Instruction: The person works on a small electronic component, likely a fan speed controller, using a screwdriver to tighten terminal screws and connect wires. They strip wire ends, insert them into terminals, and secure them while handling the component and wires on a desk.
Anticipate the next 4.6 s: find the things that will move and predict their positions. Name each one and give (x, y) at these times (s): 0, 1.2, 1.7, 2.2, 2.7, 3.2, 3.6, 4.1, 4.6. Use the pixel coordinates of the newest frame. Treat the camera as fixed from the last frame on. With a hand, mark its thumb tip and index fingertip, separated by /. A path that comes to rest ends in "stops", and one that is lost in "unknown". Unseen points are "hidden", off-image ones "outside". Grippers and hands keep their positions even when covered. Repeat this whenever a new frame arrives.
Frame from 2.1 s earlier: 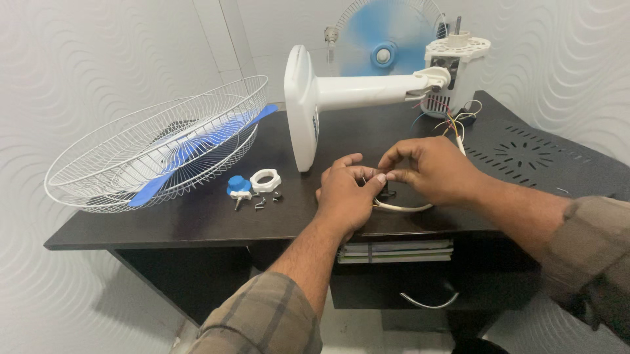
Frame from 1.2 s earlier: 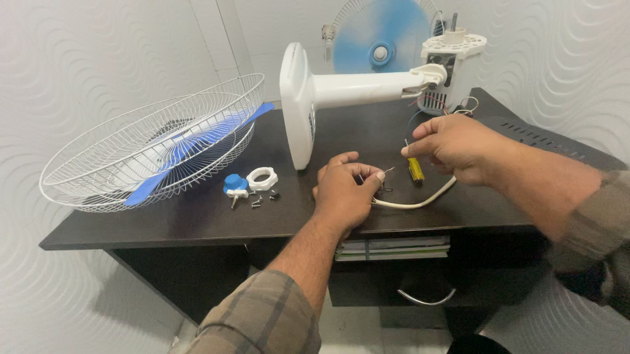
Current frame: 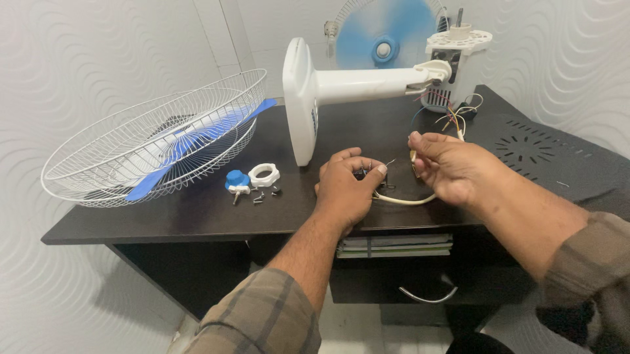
white cable with colored wires: (423, 201) (418, 202) (418, 203) (418, 202) (417, 202) (414, 203) (417, 203) (415, 202) (409, 201)
right hand: (415, 137)/(420, 137) (409, 145)/(417, 142) (407, 145)/(418, 142) (407, 144)/(418, 140) (405, 144)/(416, 140) (394, 151)/(408, 144) (393, 154)/(405, 143) (403, 146)/(403, 143) (388, 169)/(383, 168)

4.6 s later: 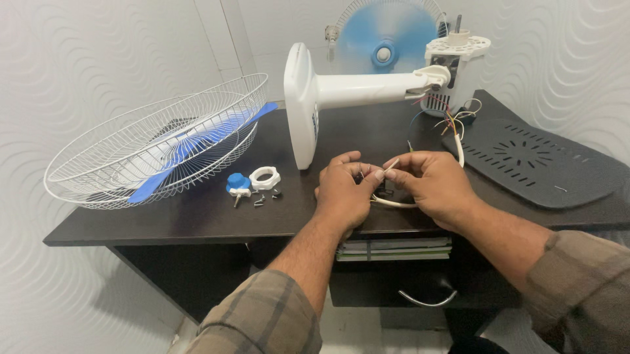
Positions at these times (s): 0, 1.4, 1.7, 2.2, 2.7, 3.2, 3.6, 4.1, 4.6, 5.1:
right hand: (388, 174)/(383, 172) (386, 175)/(381, 164) (389, 172)/(385, 171) (394, 166)/(390, 167) (388, 168)/(382, 171) (386, 170)/(382, 176) (394, 158)/(391, 162) (392, 155)/(387, 167) (391, 161)/(386, 171) (386, 166)/(383, 176)

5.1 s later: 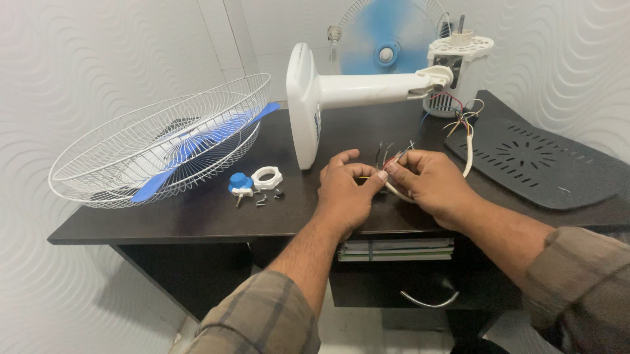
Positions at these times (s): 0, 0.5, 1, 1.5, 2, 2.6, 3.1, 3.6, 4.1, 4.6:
black switch block with blue buttons: hidden hidden (361, 174) hidden hidden hidden hidden hidden (377, 177) hidden
left hand: (385, 177)/(380, 181) (383, 179)/(379, 182) (385, 173)/(379, 169) (374, 171)/(376, 165) (385, 171)/(380, 171) (374, 169)/(376, 158) (380, 170)/(372, 155) (386, 171)/(380, 156) (370, 167)/(370, 173) (377, 167)/(375, 168)
right hand: (388, 166)/(385, 176) (390, 163)/(387, 173) (385, 166)/(385, 178) (381, 175)/(376, 182) (381, 179)/(389, 193) (378, 177)/(386, 184) (383, 174)/(391, 169) (385, 172)/(393, 162) (388, 173)/(388, 157) (384, 166)/(383, 171)

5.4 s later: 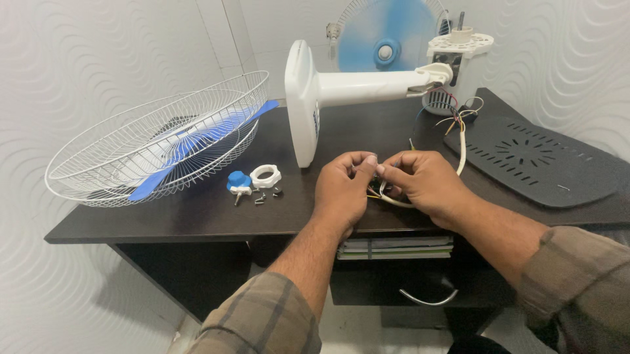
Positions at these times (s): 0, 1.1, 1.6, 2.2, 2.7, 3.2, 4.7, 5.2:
white cable with colored wires: (406, 205) (405, 201) (404, 201) (461, 164) (458, 167) (461, 167) stops
left hand: (374, 158)/(377, 161) (342, 177)/(336, 150) (348, 182)/(345, 177) (347, 179)/(343, 177) (343, 187)/(342, 176) (374, 184)/(366, 183) (364, 180)/(359, 187) (369, 180)/(362, 183)
right hand: (379, 167)/(377, 176) (387, 160)/(382, 170) (389, 159)/(386, 168) (379, 178)/(392, 168) (374, 181)/(390, 167) (372, 182)/(394, 170) (384, 176)/(412, 157) (387, 171)/(402, 153)

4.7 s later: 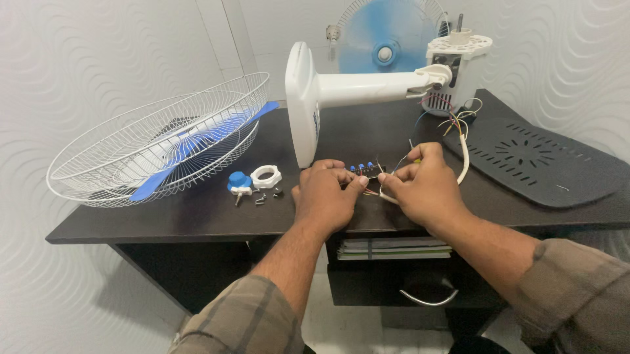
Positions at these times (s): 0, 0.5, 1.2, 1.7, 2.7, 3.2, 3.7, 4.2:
left hand: (364, 182)/(360, 189) (369, 182)/(363, 185) (368, 181)/(364, 180) (367, 178)/(362, 178) (354, 182)/(350, 175) (357, 182)/(355, 176) (369, 182)/(366, 177) (359, 173)/(353, 176)
right hand: (384, 178)/(412, 159) (388, 173)/(403, 155) (380, 181)/(394, 164) (375, 191)/(385, 185) (383, 187)/(381, 183) (372, 184)/(376, 183) (373, 192)/(374, 184) (370, 190)/(374, 187)

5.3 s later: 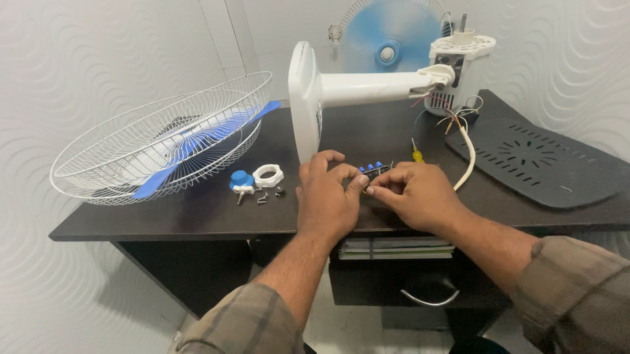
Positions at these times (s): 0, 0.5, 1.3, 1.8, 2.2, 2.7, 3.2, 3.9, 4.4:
black switch block with blue buttons: (371, 171) (374, 173) (361, 176) (360, 170) (362, 177) (354, 169) (363, 167) (367, 171) (367, 171)
white cable with colored wires: (467, 174) (467, 177) (471, 180) (480, 183) stops
left hand: (364, 181)/(359, 184) (365, 176)/(360, 190) (367, 188)/(350, 177) (373, 177)/(352, 170) (363, 196)/(353, 175) (367, 189)/(344, 169) (371, 190)/(350, 167) (374, 193)/(355, 171) (376, 194)/(354, 170)
right hand: (373, 193)/(376, 188) (375, 194)/(378, 188) (380, 183)/(379, 180) (383, 173)/(380, 173) (384, 172)/(382, 174) (377, 182)/(374, 183) (377, 178)/(375, 183) (380, 179)/(380, 187) (381, 179)/(380, 187)

